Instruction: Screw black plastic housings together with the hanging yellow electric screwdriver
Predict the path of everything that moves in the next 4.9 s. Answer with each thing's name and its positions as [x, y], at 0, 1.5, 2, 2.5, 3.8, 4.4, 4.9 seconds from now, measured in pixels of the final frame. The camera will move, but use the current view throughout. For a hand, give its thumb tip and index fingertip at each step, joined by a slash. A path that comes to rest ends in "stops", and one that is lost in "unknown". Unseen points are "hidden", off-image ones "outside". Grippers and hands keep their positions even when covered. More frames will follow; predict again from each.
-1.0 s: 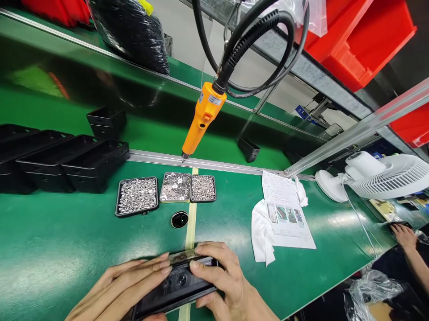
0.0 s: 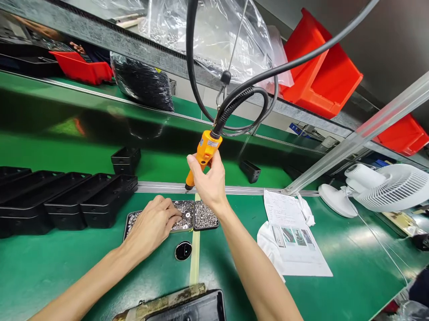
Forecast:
yellow electric screwdriver: [203, 157] [229, 172] [228, 173] [224, 173] [217, 190] [206, 206] [190, 217]
right hand: [188, 154]/[199, 150] [210, 172]/[215, 171] [209, 171]/[212, 172] [203, 173]/[205, 165] [192, 184]/[193, 175] [186, 202]/[185, 197] [159, 222]/[163, 214]

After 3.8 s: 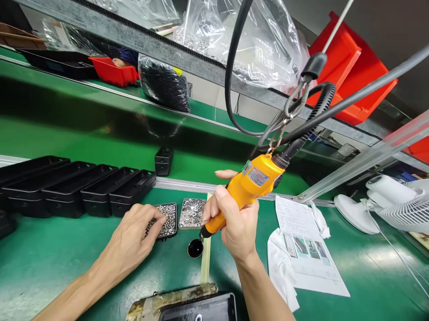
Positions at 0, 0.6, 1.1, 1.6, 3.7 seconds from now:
yellow electric screwdriver: [243, 192] [249, 208] [238, 218] [239, 217] [279, 266]
black plastic housing: [198, 312] [198, 312] [198, 312] [198, 312] outside
small silver screw: hidden [180, 265] [180, 266] [176, 267] [166, 320]
left hand: [164, 220]/[162, 226] [181, 263]/[178, 257] [180, 264]/[175, 246] [181, 260]/[181, 240] outside/[182, 305]
right hand: [216, 184]/[215, 176] [214, 201]/[212, 197] [189, 218]/[191, 211] [190, 218]/[190, 208] [249, 252]/[238, 249]

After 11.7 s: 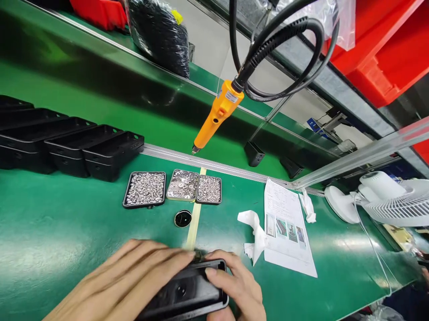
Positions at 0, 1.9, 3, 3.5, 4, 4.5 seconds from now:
black plastic housing: [182, 292] [184, 267] [177, 283] [177, 286] [178, 282] [178, 282]
right hand: outside/[206, 270] [201, 284]/[198, 255] [222, 272]/[213, 252] [220, 274]/[212, 251] [237, 259]/[224, 236] [204, 112]/[223, 106]

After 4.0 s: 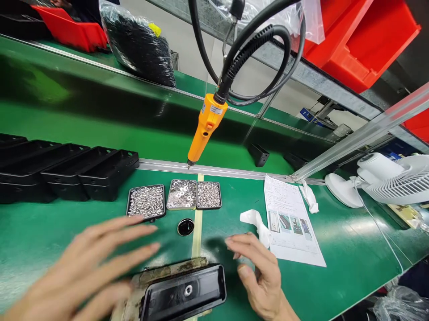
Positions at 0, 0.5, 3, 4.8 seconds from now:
yellow electric screwdriver: [206, 128] [207, 130] [206, 201] [188, 191]
left hand: [121, 260]/[143, 238] [156, 204]/[154, 206] [162, 239]/[165, 219] unknown
right hand: [239, 260]/[225, 240] [189, 124]/[208, 114] [145, 199]/[153, 206] [173, 186]/[180, 193]

